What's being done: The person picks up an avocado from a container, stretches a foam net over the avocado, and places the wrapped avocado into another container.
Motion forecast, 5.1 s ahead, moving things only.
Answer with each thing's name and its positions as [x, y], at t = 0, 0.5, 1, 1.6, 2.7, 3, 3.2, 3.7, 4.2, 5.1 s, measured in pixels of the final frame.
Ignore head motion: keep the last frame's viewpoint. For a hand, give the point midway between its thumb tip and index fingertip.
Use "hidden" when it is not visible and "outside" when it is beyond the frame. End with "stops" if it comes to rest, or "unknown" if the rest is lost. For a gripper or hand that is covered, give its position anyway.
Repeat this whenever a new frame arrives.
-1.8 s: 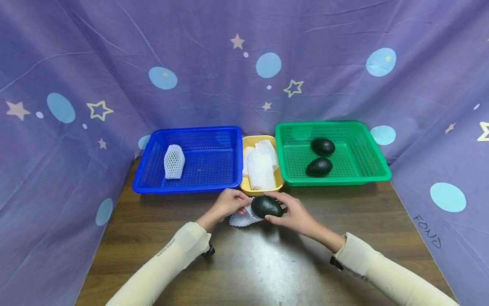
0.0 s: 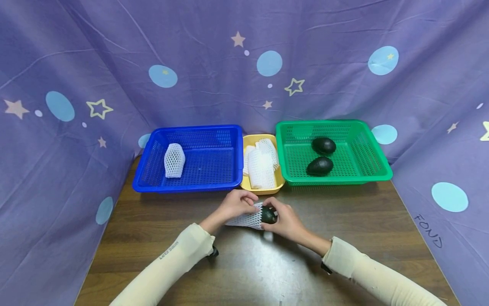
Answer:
dark green avocado: [265, 214] [265, 217] [264, 217] [262, 214] [267, 214] [271, 205] [271, 202] [272, 202] [271, 193] [265, 189]
white foam net: [248, 218] [246, 221] [249, 219] [252, 216] [255, 214] [254, 200] [256, 195] [260, 190] [264, 180] [262, 178]
left hand: [252, 206] [252, 211] [254, 217] [252, 216] [247, 213] [251, 214] [253, 205] [258, 200] [257, 191] [254, 190]
right hand: [257, 215] [256, 218] [256, 218] [256, 214] [262, 212] [266, 204] [268, 202] [271, 206] [271, 198] [264, 194]

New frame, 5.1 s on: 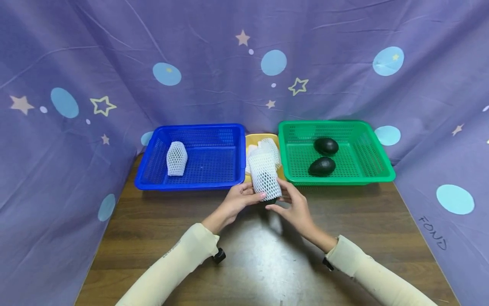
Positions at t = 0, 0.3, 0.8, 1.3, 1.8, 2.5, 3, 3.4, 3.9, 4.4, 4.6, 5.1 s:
dark green avocado: [267, 189] [267, 187] [265, 188] [264, 185] [266, 182] [267, 181] [265, 180] [267, 178] [269, 180] [268, 178] [267, 177] [264, 175]
left hand: [256, 189] [253, 184] [253, 182] [255, 184] [255, 181] [253, 179] [253, 182] [254, 185] [254, 188] [253, 183] [254, 184] [258, 184]
right hand: [266, 193] [267, 192] [264, 192] [266, 191] [266, 190] [266, 191] [265, 195] [269, 189] [271, 187] [273, 183] [270, 184] [268, 185]

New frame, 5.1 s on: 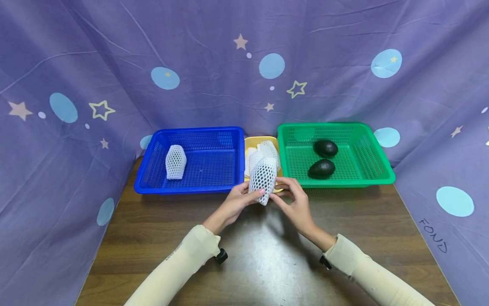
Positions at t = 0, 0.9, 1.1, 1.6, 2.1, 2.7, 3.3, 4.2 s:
dark green avocado: [263, 178] [255, 173] [247, 170] [223, 155] [208, 147] [214, 152] [219, 158] [217, 158]
white foam net: [263, 179] [255, 173] [247, 170] [223, 155] [208, 147] [214, 152] [219, 158] [217, 158]
left hand: [257, 187] [251, 182] [242, 178] [218, 164] [200, 150] [209, 154] [215, 160] [212, 155]
right hand: [267, 188] [265, 188] [267, 186] [278, 166] [291, 153] [305, 155] [313, 160] [313, 165]

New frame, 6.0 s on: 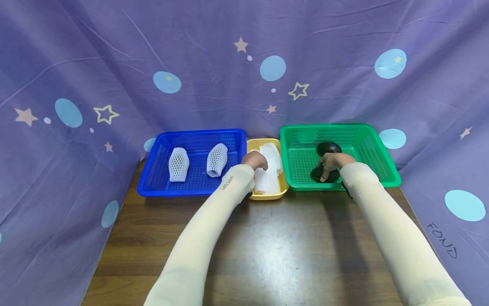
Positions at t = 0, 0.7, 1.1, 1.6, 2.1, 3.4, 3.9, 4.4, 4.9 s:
dark green avocado: [323, 173] [324, 174] [324, 175] [323, 175] [325, 172] [290, 193] [280, 211] [277, 219] [278, 218]
right hand: [313, 172] [313, 173] [313, 173] [313, 172] [316, 168] [281, 195] [271, 214] [269, 219] [270, 219]

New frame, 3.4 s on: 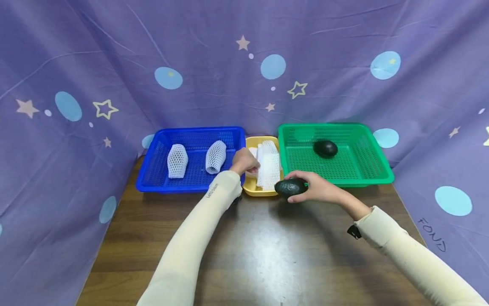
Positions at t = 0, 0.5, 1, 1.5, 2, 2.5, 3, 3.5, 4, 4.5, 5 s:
dark green avocado: [290, 188] [280, 206] [276, 214] stops
white foam net: [261, 165] [260, 165] [260, 166] [260, 166] [261, 166] [262, 166] [262, 164] [262, 173] [257, 204] [254, 216] [249, 217]
left hand: [252, 168] [252, 168] [252, 168] [252, 168] [252, 169] [254, 167] [250, 164] [248, 173] [245, 202] [240, 215] [237, 215]
right hand: [281, 191] [271, 209] [268, 215] [269, 215] [269, 216] [269, 215] [269, 215] [269, 215] [268, 214] stops

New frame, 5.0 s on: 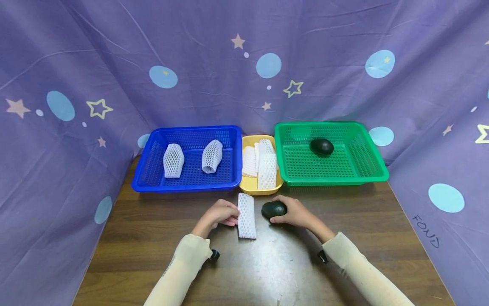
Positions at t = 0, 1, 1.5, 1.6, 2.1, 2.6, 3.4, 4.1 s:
left hand: [234, 215] [237, 213] [236, 213] [236, 212] [237, 211] [247, 219] [239, 207] [248, 211]
right hand: [266, 210] [266, 208] [266, 205] [265, 204] [246, 224] [250, 215] [257, 209] [251, 206]

